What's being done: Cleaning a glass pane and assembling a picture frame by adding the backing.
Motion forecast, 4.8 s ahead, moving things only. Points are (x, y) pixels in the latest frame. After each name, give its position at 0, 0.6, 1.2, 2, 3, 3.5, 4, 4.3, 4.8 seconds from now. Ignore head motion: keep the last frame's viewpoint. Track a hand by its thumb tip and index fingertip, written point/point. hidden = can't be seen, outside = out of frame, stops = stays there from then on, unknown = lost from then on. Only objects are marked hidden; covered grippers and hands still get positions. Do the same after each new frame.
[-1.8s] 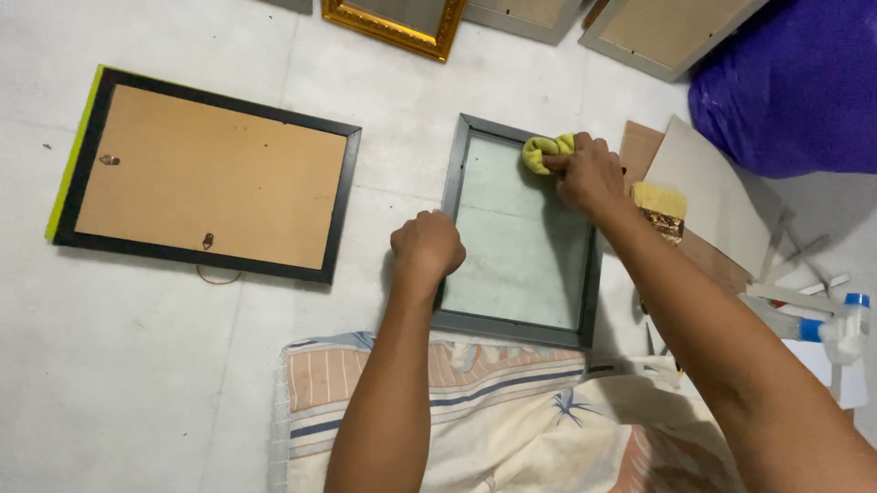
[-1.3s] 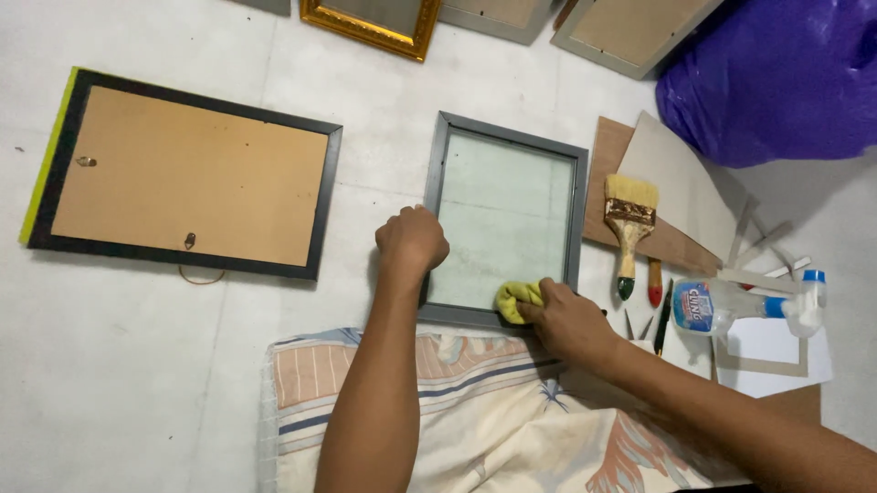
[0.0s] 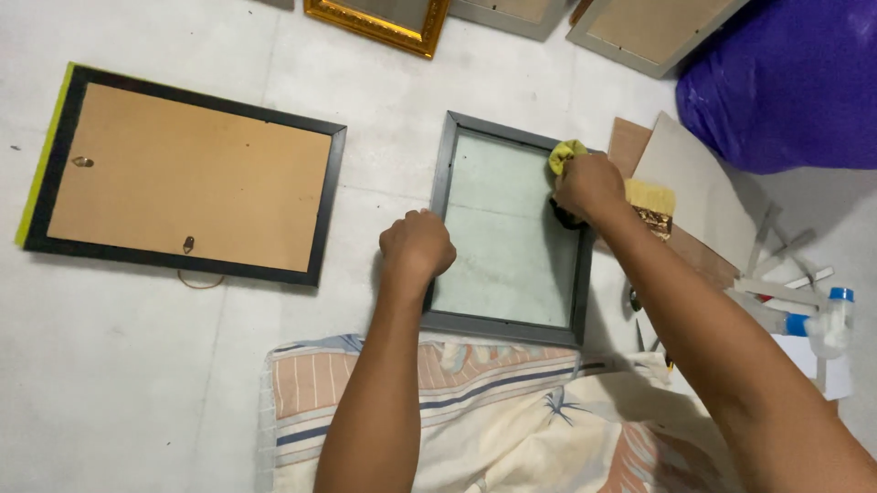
yellow cleaning cloth with black trim: (567, 162) (550, 294) (529, 210) (551, 279) (539, 229) (526, 156) (524, 203) (523, 233) (517, 159)
left hand: (434, 241)/(423, 230) (432, 234)/(420, 230) (431, 235)/(419, 232) (553, 292)/(514, 273) (528, 244)/(528, 216) (513, 179)/(522, 153) (494, 292)/(503, 271) (508, 273)/(505, 256) (510, 172)/(513, 163)
right hand: (564, 176)/(571, 177) (548, 321)/(552, 304) (534, 237)/(532, 228) (542, 316)/(533, 269) (598, 303)/(575, 305) (602, 278)/(584, 269) (596, 272)/(574, 261) (601, 270)/(582, 265) (598, 279)/(575, 267)

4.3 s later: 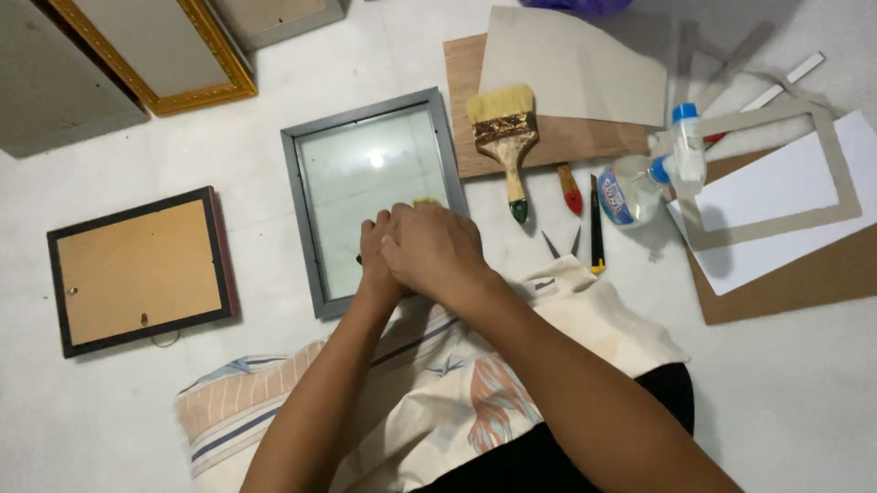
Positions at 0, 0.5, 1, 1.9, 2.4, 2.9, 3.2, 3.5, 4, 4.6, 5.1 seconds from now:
yellow cleaning cloth with black trim: (423, 204) (396, 138) (390, 247) (358, 230) (347, 183) (337, 194) (351, 269) (339, 213) (400, 136) (307, 154) (428, 149)
left hand: (420, 247)/(417, 231) (396, 153)/(395, 144) (386, 282)/(396, 257) (351, 253)/(359, 239) (350, 203)/(344, 188) (341, 212)/(337, 210) (357, 291)/(353, 285) (340, 235)/(333, 225) (404, 156)/(393, 144) (319, 175)/(307, 172) (432, 174)/(429, 162)
right hand: (390, 236)/(402, 231) (379, 248)/(394, 236) (399, 270)/(416, 263) (403, 264)/(411, 266) (387, 269)/(395, 257) (386, 272)/(393, 252) (391, 279)/(399, 256) (388, 278)/(400, 258) (380, 240)/(398, 239) (382, 216)/(392, 225) (377, 210)/(383, 216)

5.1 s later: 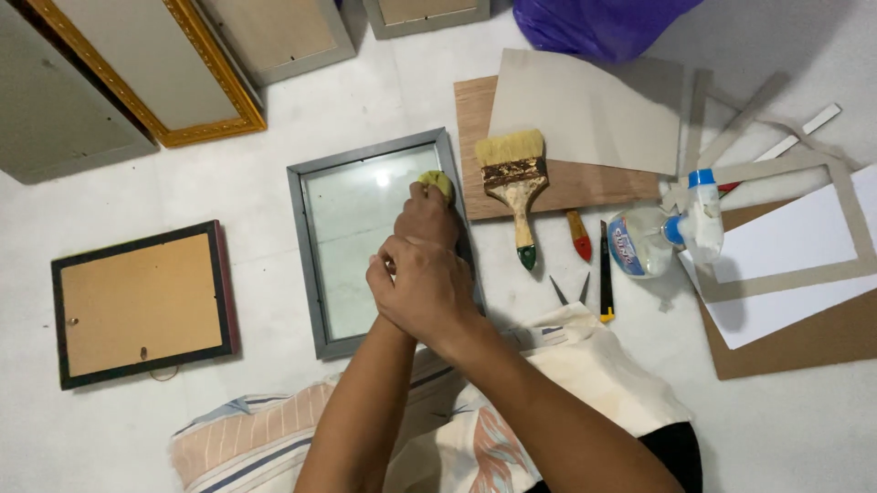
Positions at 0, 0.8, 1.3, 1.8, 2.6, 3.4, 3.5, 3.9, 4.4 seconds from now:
yellow cleaning cloth with black trim: (433, 185) (432, 213) (316, 252) (436, 244) (435, 265) (360, 314) (387, 309) (326, 315) (437, 289)
left hand: (437, 211)/(434, 198) (401, 227)/(385, 228) (334, 271)/(322, 269) (443, 272)/(432, 257) (448, 286)/(435, 278) (350, 330)/(346, 318) (375, 330)/(374, 313) (309, 328)/(303, 325) (416, 314)/(425, 297)
right hand: (379, 265)/(385, 268) (362, 279)/(378, 277) (432, 212)/(434, 216) (426, 222)/(426, 222) (424, 221)/(422, 223) (418, 227)/(417, 227) stops

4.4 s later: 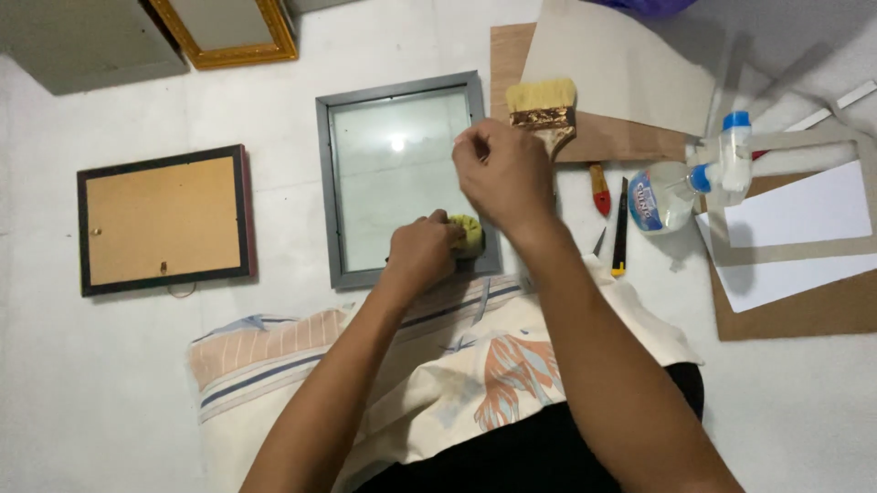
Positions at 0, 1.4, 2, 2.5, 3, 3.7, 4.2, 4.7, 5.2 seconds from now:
yellow cleaning cloth with black trim: (465, 234) (415, 132) (343, 174) (349, 189) (356, 205) (460, 241) (383, 241) (375, 182) (385, 146)
left hand: (443, 255)/(452, 241) (421, 159)/(414, 142) (355, 201)/(344, 184) (477, 194)/(456, 176) (372, 231)/(359, 213) (440, 263)/(446, 249) (373, 275)/(378, 251) (367, 187)/(374, 181) (382, 159)/(386, 155)
right hand: (463, 146)/(460, 152) (439, 166)/(440, 175) (448, 175)/(452, 179) (442, 173)/(448, 176) (454, 164)/(452, 168) (457, 162)/(457, 166) (456, 160)/(455, 162) (434, 170)/(433, 172) (430, 164)/(430, 163)

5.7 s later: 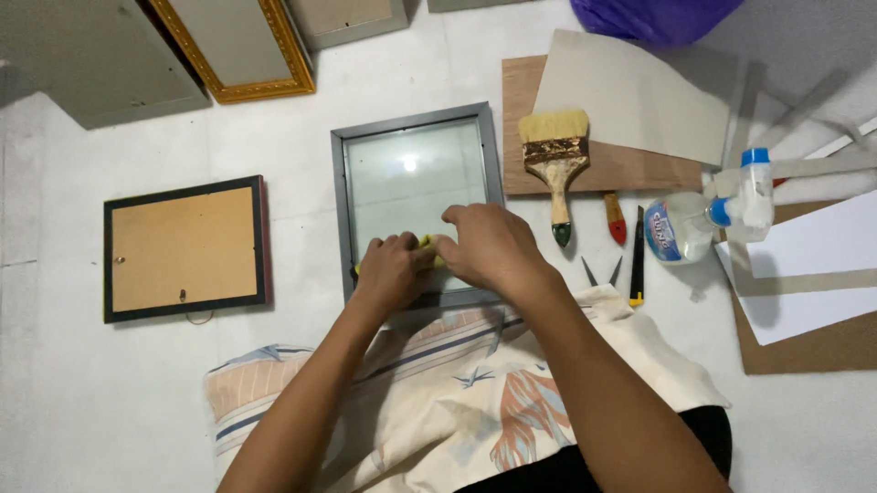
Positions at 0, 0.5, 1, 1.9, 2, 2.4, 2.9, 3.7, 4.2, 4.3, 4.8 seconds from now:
yellow cleaning cloth with black trim: (426, 251) (446, 135) (435, 272) (472, 200) (507, 212) (521, 261) (521, 269) stops
wide paintbrush with green-tipped handle: (556, 167) (556, 167) (556, 167) (556, 167) (556, 167) (556, 167) (593, 176) (434, 207) (412, 219) (408, 221) (414, 234)
left hand: (423, 273)/(433, 258) (444, 153)/(442, 146) (472, 277)/(470, 266) (408, 218)/(404, 206) (398, 214)/(390, 201) (376, 207)/(363, 196) (381, 209)/(365, 201) (442, 247)/(420, 191) (430, 233)/(419, 233) (426, 227)/(422, 219) (423, 237)/(420, 219)
right hand: (443, 239)/(450, 222) (446, 221)/(448, 208) (457, 213)/(451, 200) (513, 225)/(520, 186) (543, 235)/(553, 186) (553, 256)/(563, 237) (578, 241)/(597, 210) (441, 210)/(439, 194) (487, 227)/(506, 193) (523, 265)/(532, 237) outside/(682, 428)

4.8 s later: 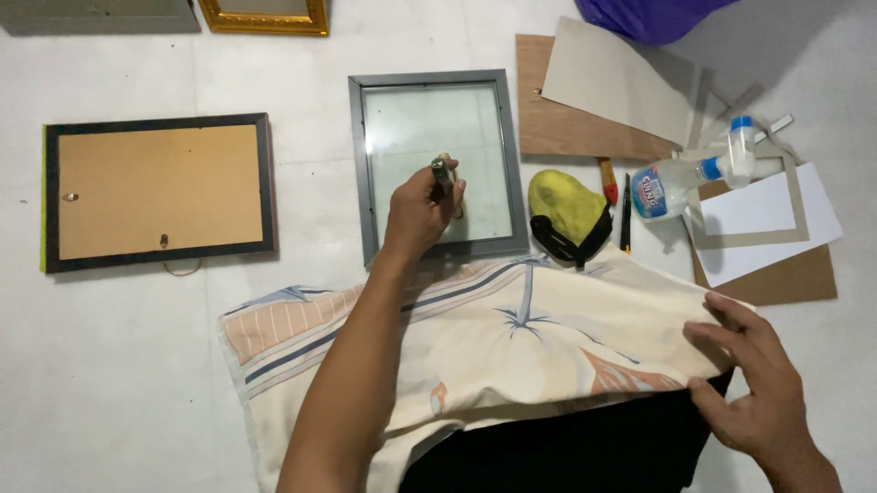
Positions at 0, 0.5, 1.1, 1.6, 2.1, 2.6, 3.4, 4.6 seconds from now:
wide paintbrush with green-tipped handle: (447, 183) (454, 182) (462, 183) (468, 198) (389, 173) (415, 192) (438, 145) (366, 85)
cream patterned fabric: (480, 345) (497, 359) (485, 356) stops
left hand: (460, 185)/(455, 168) (465, 189)/(462, 170) (474, 189)/(471, 180) (470, 195)/(467, 185) (398, 182)/(395, 173) (417, 185)/(407, 183) (440, 136)/(433, 137) (375, 66)/(367, 85)
right hand: (693, 387)/(688, 336) (768, 380)/(756, 378) (563, 194)/(561, 173) (519, 156)/(517, 156) (526, 153)/(520, 155) (522, 153)/(518, 153) (510, 168)/(507, 155) (501, 172)/(497, 161)

